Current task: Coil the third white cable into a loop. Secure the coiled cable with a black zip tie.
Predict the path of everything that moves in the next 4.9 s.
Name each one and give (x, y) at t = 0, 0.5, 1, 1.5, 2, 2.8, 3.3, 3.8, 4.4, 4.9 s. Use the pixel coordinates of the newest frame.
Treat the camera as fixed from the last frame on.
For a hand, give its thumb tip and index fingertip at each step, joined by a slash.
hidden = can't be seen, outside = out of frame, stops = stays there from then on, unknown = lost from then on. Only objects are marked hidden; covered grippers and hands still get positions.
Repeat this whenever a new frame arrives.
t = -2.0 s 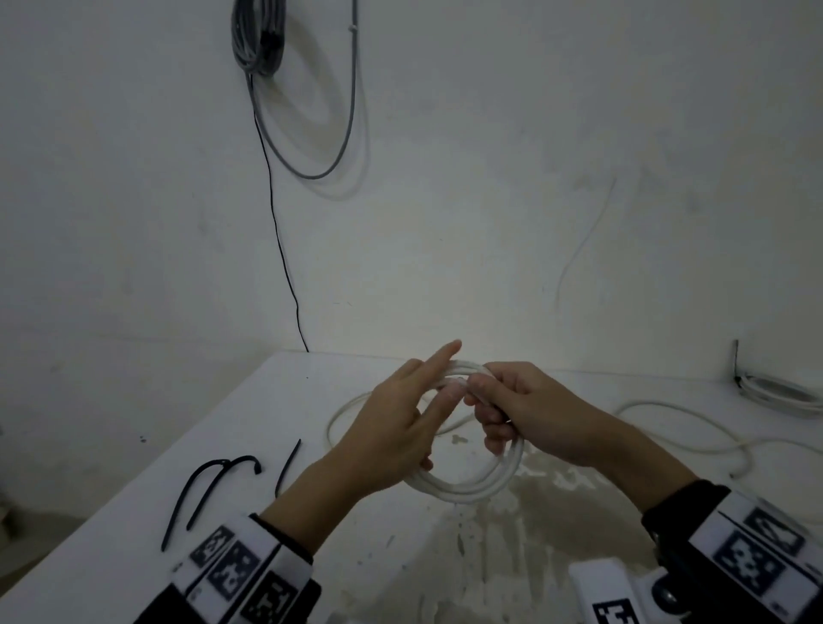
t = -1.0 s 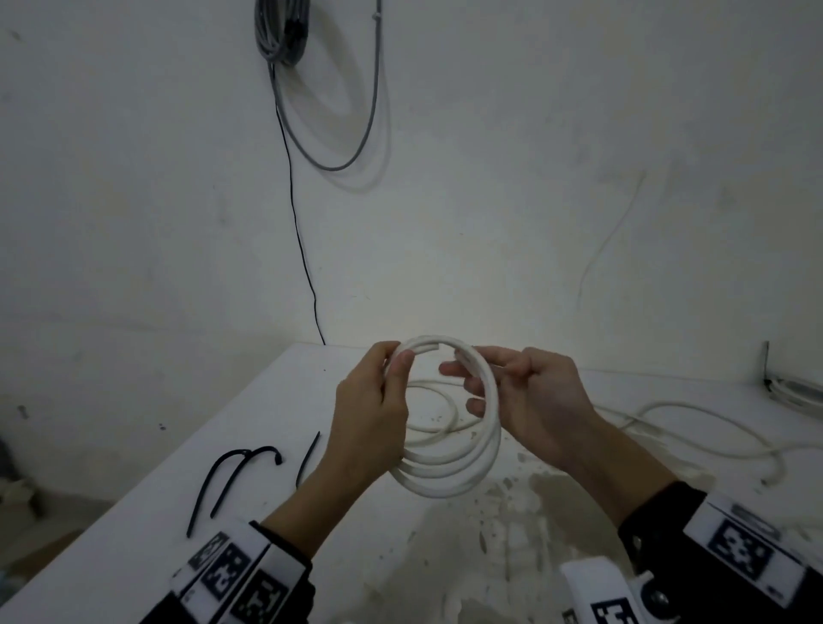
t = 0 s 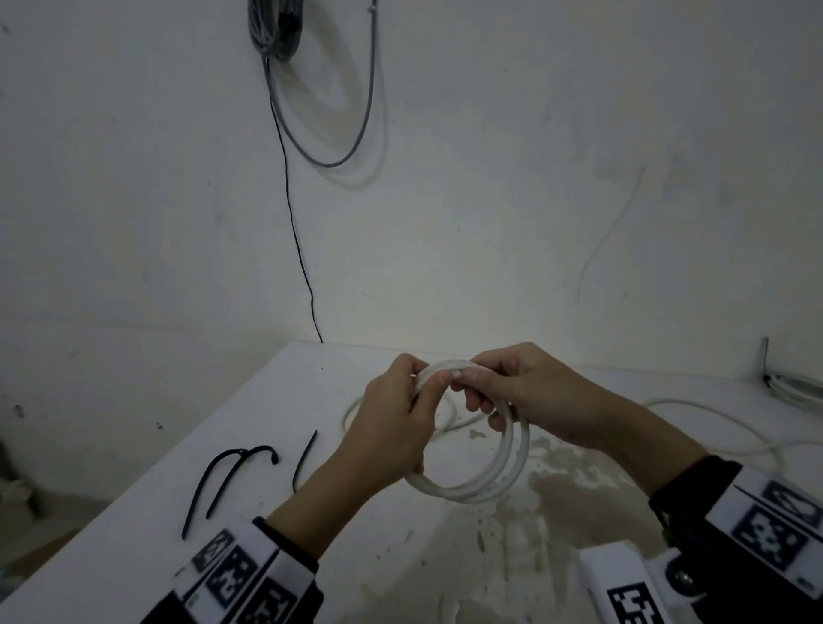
white cable coil: (476, 490) (442, 535) (309, 563) (258, 565) (262, 550) (408, 467) (500, 478) (497, 489) (476, 490) (478, 522)
black zip tie: (302, 462) (302, 462) (302, 462) (302, 462) (295, 487) (476, 422) (477, 433) (471, 459) (444, 459) (457, 410)
left hand: (449, 368)/(442, 377) (411, 409)/(406, 435) (269, 434)/(267, 474) (217, 429)/(221, 475) (225, 430)/(210, 463) (385, 393)/(385, 442) (465, 391)/(458, 441) (474, 390)/(466, 442) (469, 401)/(449, 444) (455, 384)/(453, 410)
right hand: (458, 366)/(459, 399) (411, 413)/(407, 441) (259, 415)/(292, 458) (216, 445)/(242, 469) (317, 488)/(319, 487) (453, 379)/(448, 375) (497, 381)/(491, 380) (469, 392)/(475, 405) (460, 385)/(450, 394) (458, 430)/(447, 417)

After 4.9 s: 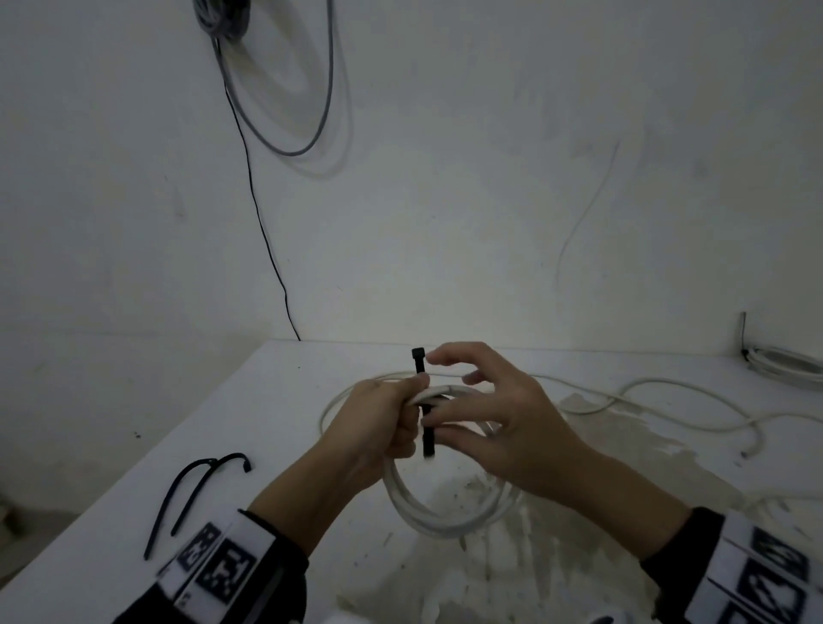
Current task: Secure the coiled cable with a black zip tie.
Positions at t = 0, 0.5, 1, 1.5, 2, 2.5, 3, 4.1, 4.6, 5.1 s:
white cable coil: (453, 525) (459, 526) (474, 519) (468, 481) (454, 407) (461, 458) (469, 485) (472, 497) (476, 489) (476, 472)
black zip tie: (426, 409) (452, 352) (469, 344) (470, 354) (383, 312) (431, 361) (452, 375) (468, 352) (462, 342) (482, 321)
left hand: (426, 380)/(422, 409) (435, 376)/(428, 406) (434, 365)/(464, 397) (424, 356)/(438, 389) (364, 316)/(390, 328) (401, 350)/(410, 385) (425, 360)/(440, 393) (429, 359)/(444, 399) (449, 370)/(479, 386) (454, 351)/(486, 361)
right hand: (427, 430)/(416, 416) (447, 368)/(439, 369) (460, 352)/(457, 353) (461, 354)/(456, 343) (491, 421)/(485, 434) (497, 375)/(474, 364) (500, 371)/(471, 371) (474, 386)/(450, 367) (461, 394)/(447, 371) (471, 369)/(481, 307)

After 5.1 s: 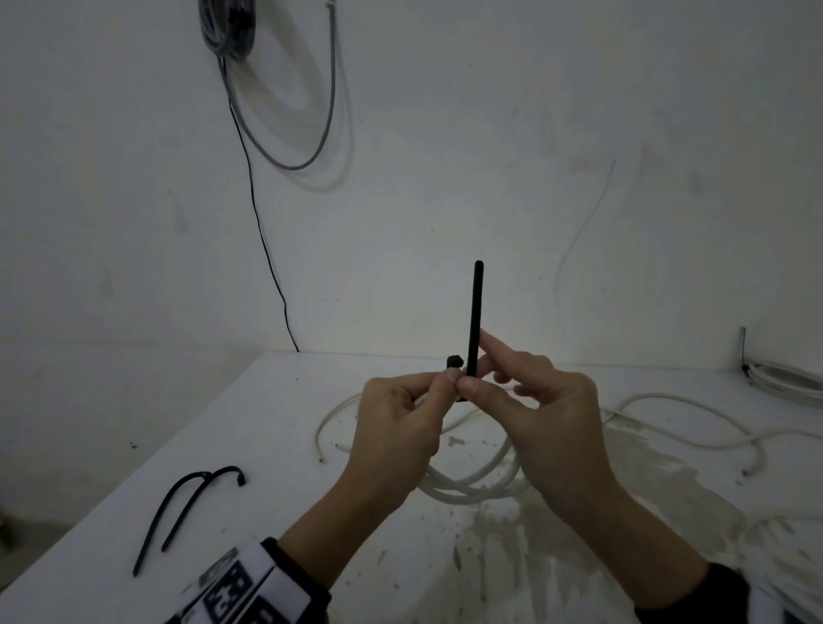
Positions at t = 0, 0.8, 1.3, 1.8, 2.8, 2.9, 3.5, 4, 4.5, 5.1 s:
white cable coil: (469, 490) (469, 491) (463, 481) (455, 474) (465, 466) (464, 460) (488, 467) (510, 485) (498, 458) (489, 470)
black zip tie: (475, 337) (448, 355) (447, 357) (451, 357) (457, 365) (453, 358) (472, 377) (493, 381) (485, 357) (484, 348)
left hand: (448, 367)/(480, 377) (432, 353)/(455, 395) (428, 352)/(459, 378) (435, 353)/(470, 383) (430, 353)/(463, 364) (428, 348)/(460, 369) (455, 362)/(483, 367) (493, 386)/(510, 403) (474, 355)/(480, 395) (482, 355)/(503, 367)
right hand: (464, 386)/(474, 324) (459, 376)/(464, 359) (466, 360)/(462, 366) (468, 357)/(462, 366) (453, 348)/(441, 353) (460, 364)/(453, 343) (458, 337)/(440, 360) (474, 326)/(474, 335) (486, 288)/(478, 306) (484, 285)/(484, 305)

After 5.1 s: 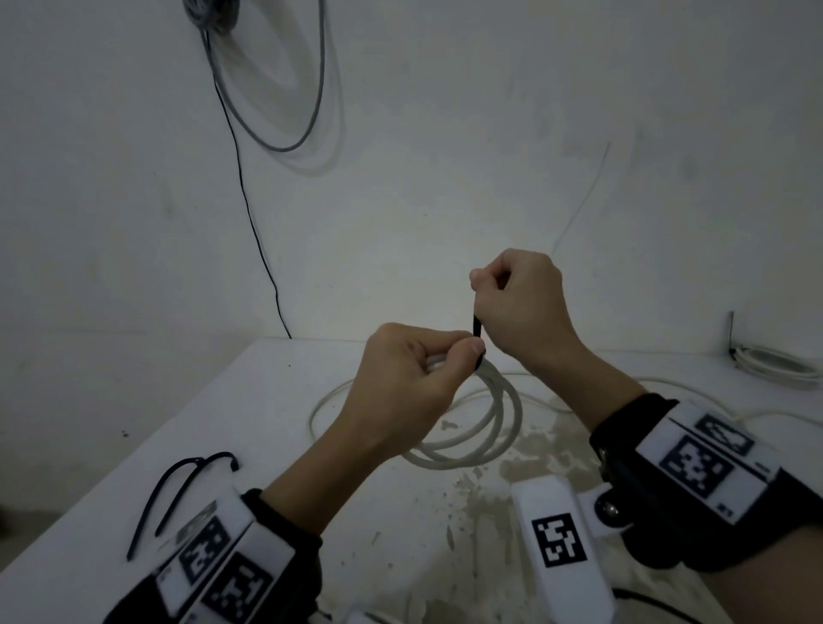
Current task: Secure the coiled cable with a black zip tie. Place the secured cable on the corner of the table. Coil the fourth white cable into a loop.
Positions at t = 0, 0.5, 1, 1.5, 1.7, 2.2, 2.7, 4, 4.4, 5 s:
white cable coil: (482, 450) (477, 440) (466, 370) (488, 454) (492, 463) (484, 462) (497, 422) hidden hidden (793, 342)
black zip tie: (477, 331) (492, 335) (501, 343) (499, 333) (450, 342) (441, 336) (492, 302) hidden hidden (768, 318)
left hand: (476, 336)/(496, 349) (495, 343)/(500, 361) (507, 349)/(496, 372) (501, 338)/(500, 362) (440, 325)/(466, 353) (430, 336)/(462, 358) (438, 319)/(473, 349) unknown
right hand: (478, 267)/(478, 288) (494, 282)/(496, 271) (516, 286)/(530, 277) (526, 252)/(517, 264) (503, 287)/(463, 331) (482, 324)/(511, 374) (535, 306)/(536, 350) unknown

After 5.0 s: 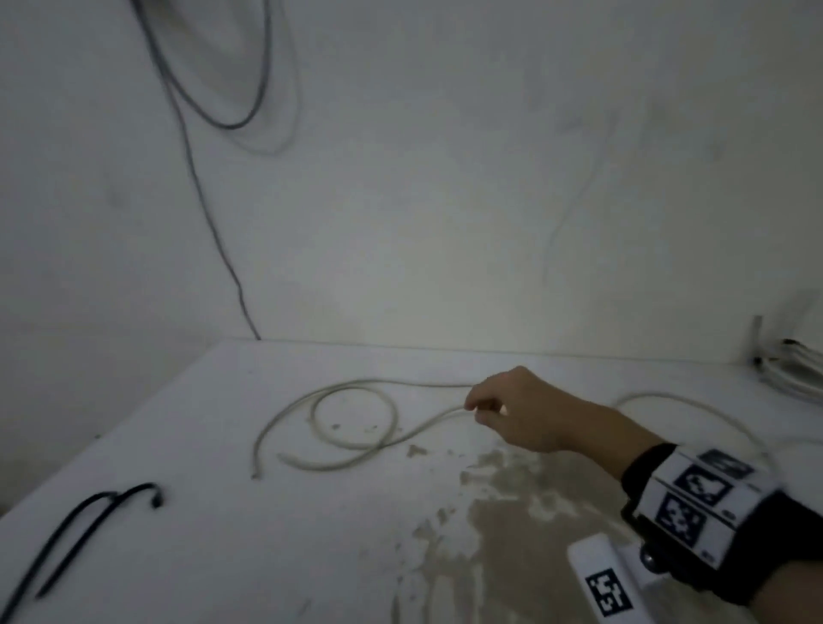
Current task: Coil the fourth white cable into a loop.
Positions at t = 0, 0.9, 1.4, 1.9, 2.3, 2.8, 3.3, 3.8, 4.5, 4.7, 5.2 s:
off-white cable: (431, 423) (462, 406) (513, 378) (585, 373) (495, 261) (384, 405) (421, 301) (489, 361) (457, 339) (370, 302) (454, 363)

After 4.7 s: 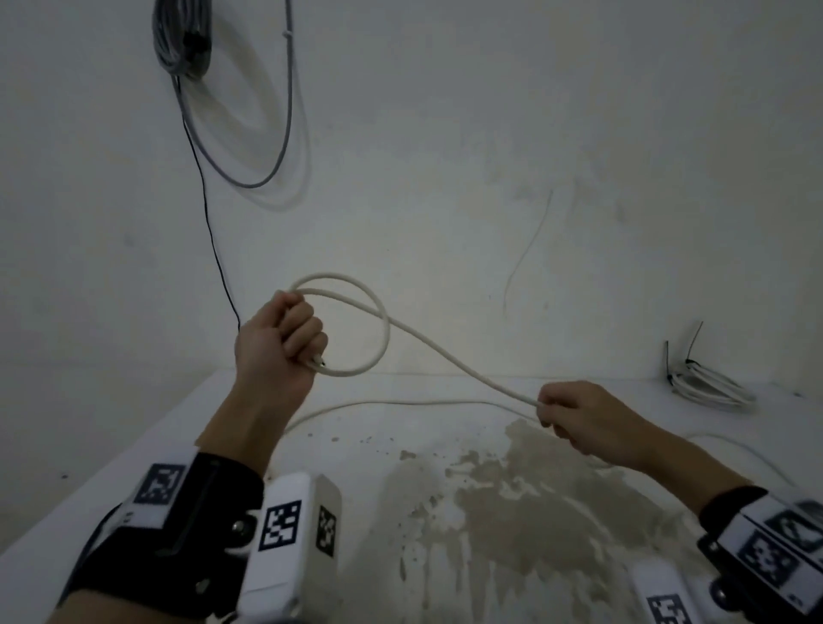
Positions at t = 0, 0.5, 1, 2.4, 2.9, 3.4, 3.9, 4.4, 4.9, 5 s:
off-white cable: (387, 322) (448, 362) (513, 458) (391, 433) (492, 434) (472, 512) (474, 513) (471, 506) (464, 485) (464, 483)
left hand: (299, 294)/(293, 306) (463, 392)/(461, 401) (444, 421)/(438, 444) (357, 337)/(361, 334) (466, 420)/(462, 476) (424, 386)/(442, 411) (442, 397)/(436, 420) (414, 364)/(439, 405) (403, 368)/(435, 402) (413, 369)/(432, 401)
right hand: (537, 405)/(545, 429) (459, 440)/(474, 429) (510, 382)/(514, 396) (472, 472)/(456, 459) (510, 439)/(550, 417) (493, 383)/(461, 426) (475, 376)/(478, 411) (469, 377)/(475, 424) (486, 369)/(485, 411) (488, 371)/(485, 417)

